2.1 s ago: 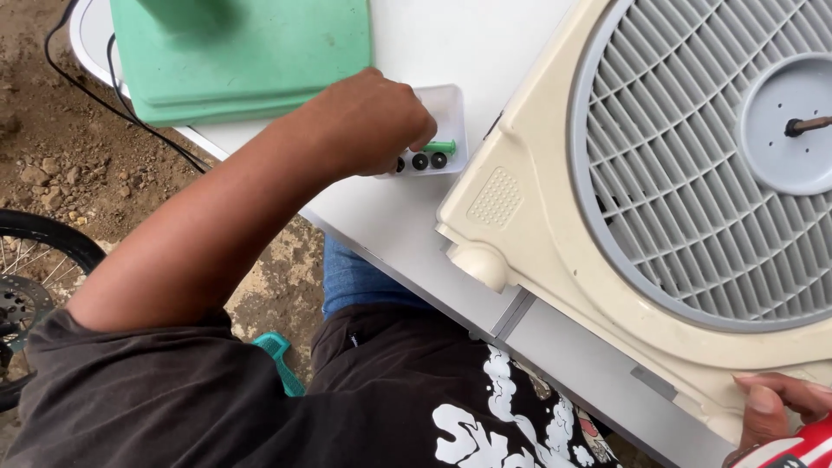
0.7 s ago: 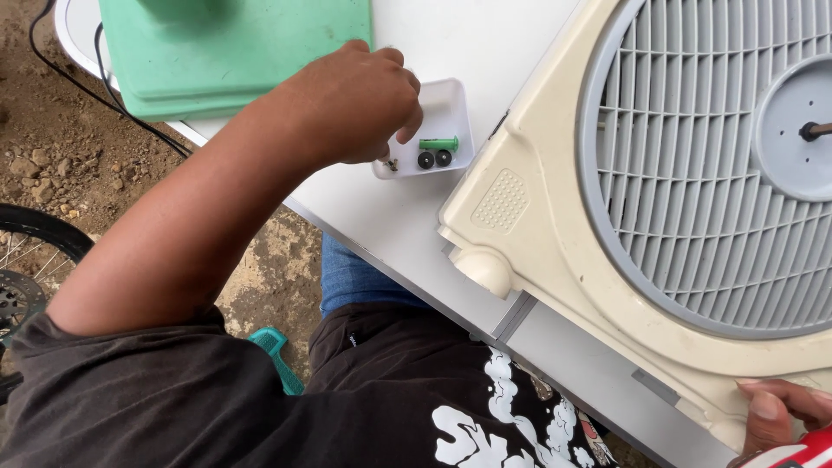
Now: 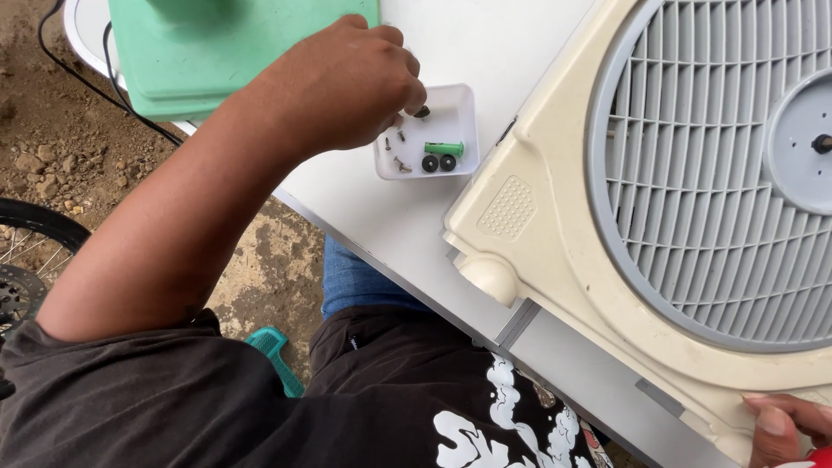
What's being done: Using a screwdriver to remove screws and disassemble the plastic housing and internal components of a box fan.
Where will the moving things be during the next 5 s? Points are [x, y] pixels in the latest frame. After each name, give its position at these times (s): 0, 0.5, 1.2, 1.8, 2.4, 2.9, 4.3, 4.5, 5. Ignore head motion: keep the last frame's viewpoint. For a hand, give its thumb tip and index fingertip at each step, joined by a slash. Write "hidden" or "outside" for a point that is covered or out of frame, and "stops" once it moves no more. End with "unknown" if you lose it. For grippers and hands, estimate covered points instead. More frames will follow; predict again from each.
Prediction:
red and white screwdriver: [813, 464] [805, 467] [801, 467] [801, 464] [801, 466] [801, 466] [800, 454] [802, 449] hidden
left hand: [388, 107]/[388, 114] [391, 112]/[385, 130] [389, 122]/[386, 134] [367, 111]/[379, 129] [384, 134]/[391, 150] [381, 127]/[390, 148] [390, 132]/[397, 141] [387, 122]/[397, 129] [380, 118]/[387, 117]
right hand: [773, 404]/[749, 409] [770, 402]/[747, 407] [763, 394]/[745, 399] [765, 394]/[745, 398] [761, 391]/[743, 399] [763, 394]/[744, 402] [749, 394]/[730, 412] [751, 393]/[731, 409] [754, 395]/[728, 401]

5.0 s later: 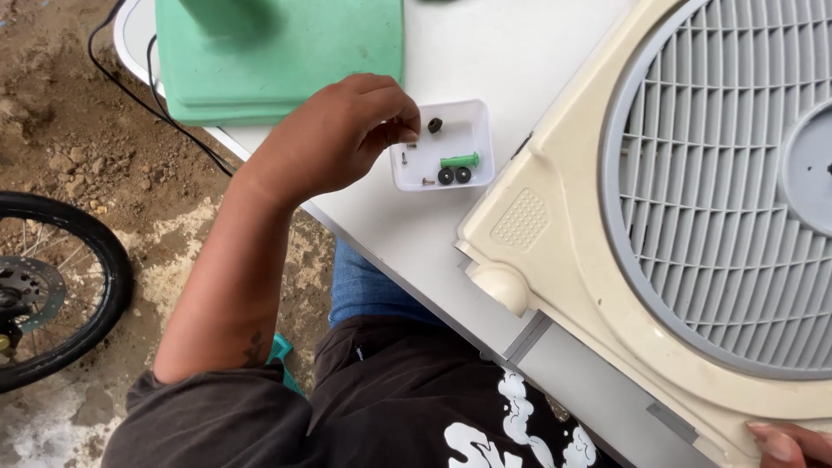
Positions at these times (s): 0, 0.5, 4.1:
left hand: [406, 133]/[413, 132] [412, 133]/[410, 132] [376, 124]/[381, 120]

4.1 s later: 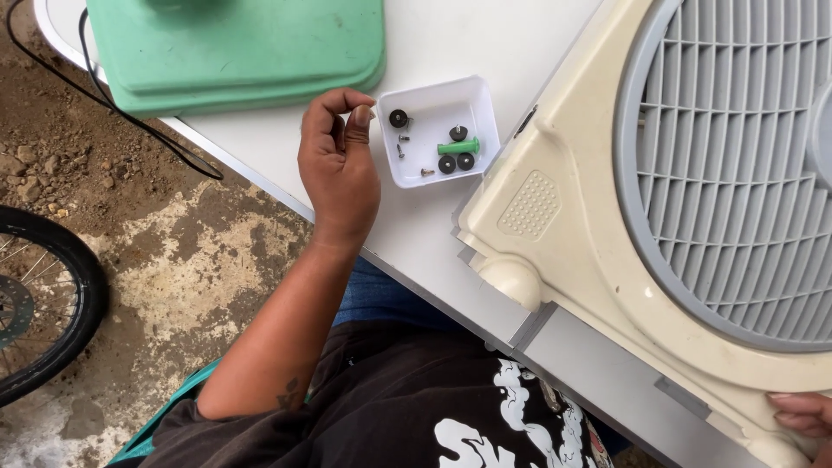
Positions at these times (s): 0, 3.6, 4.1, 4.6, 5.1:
left hand: [360, 111]/[365, 105] [407, 116]/[411, 99] [428, 129]/[419, 123] [449, 154]/[432, 149] [446, 131]/[436, 127]

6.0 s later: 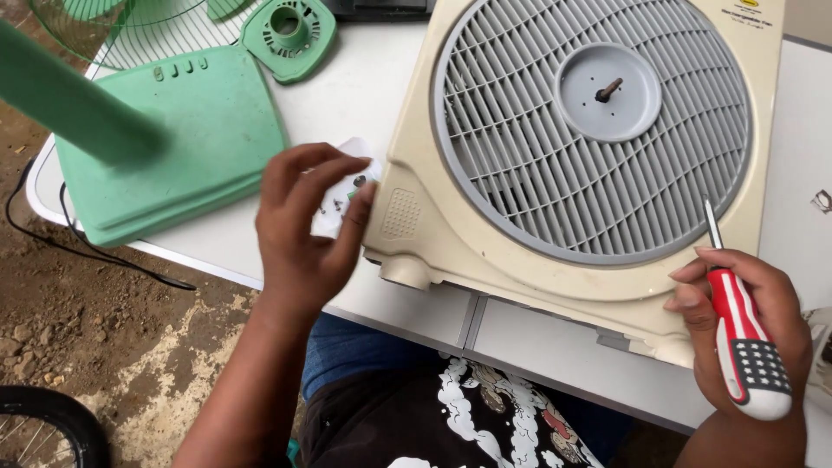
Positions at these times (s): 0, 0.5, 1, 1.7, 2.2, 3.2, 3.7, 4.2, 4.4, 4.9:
red and white screwdriver: [727, 287] [746, 288] [745, 286] [613, 324] [559, 193] [557, 168] stops
left hand: [365, 183]/[358, 162] [522, 293]/[515, 223] [523, 277]/[517, 225] [626, 396]/[606, 364] [579, 245]/[552, 248] [572, 221]/[551, 222] stops
right hand: [685, 288]/[707, 257] [706, 287]/[725, 250] [701, 287]/[722, 248] [656, 349]/[677, 320] unknown

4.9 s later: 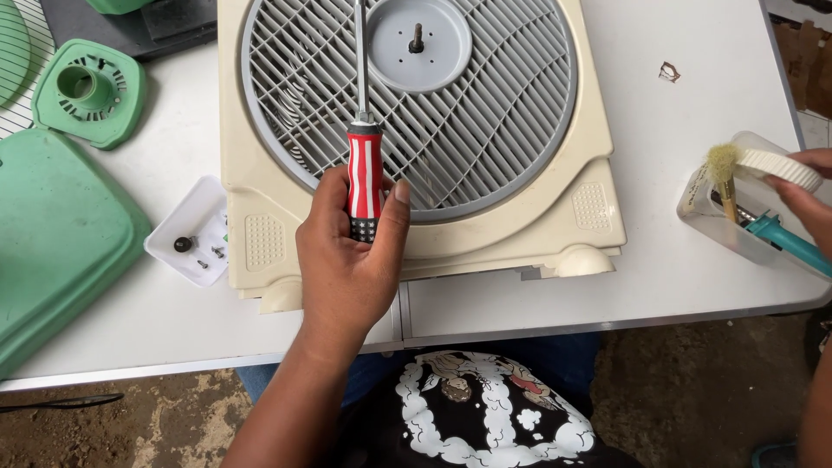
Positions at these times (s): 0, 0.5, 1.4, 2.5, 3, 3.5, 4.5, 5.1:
red and white screwdriver: [365, 140] [364, 142] [359, 151] [347, 147] [344, 149] [344, 148] [375, 135] [372, 133]
round cream ribbed plastic knob: [776, 169] [789, 91] outside [416, 11] [419, 15] [415, 23] [409, 24] [417, 31]
right hand: [772, 180]/[786, 156] outside outside [413, 48]/outside [418, 69]/outside [398, 78]/outside outside outside

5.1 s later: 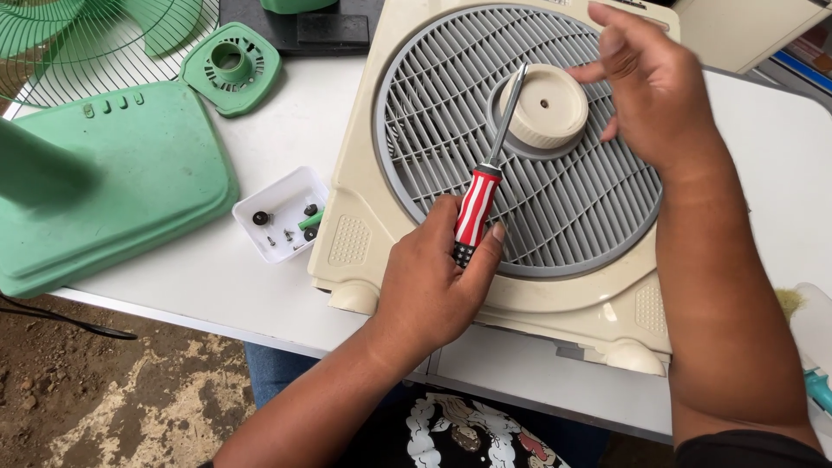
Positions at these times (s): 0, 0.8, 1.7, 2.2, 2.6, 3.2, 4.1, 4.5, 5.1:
right hand: [624, 19]/[605, 6] [537, 144]/[524, 61] [534, 114]/[590, 58] [606, 18]/[679, 88] outside/[689, 51] [595, 30]/[594, 40] [551, 73]/[540, 76] [590, 52]/[568, 42] unknown

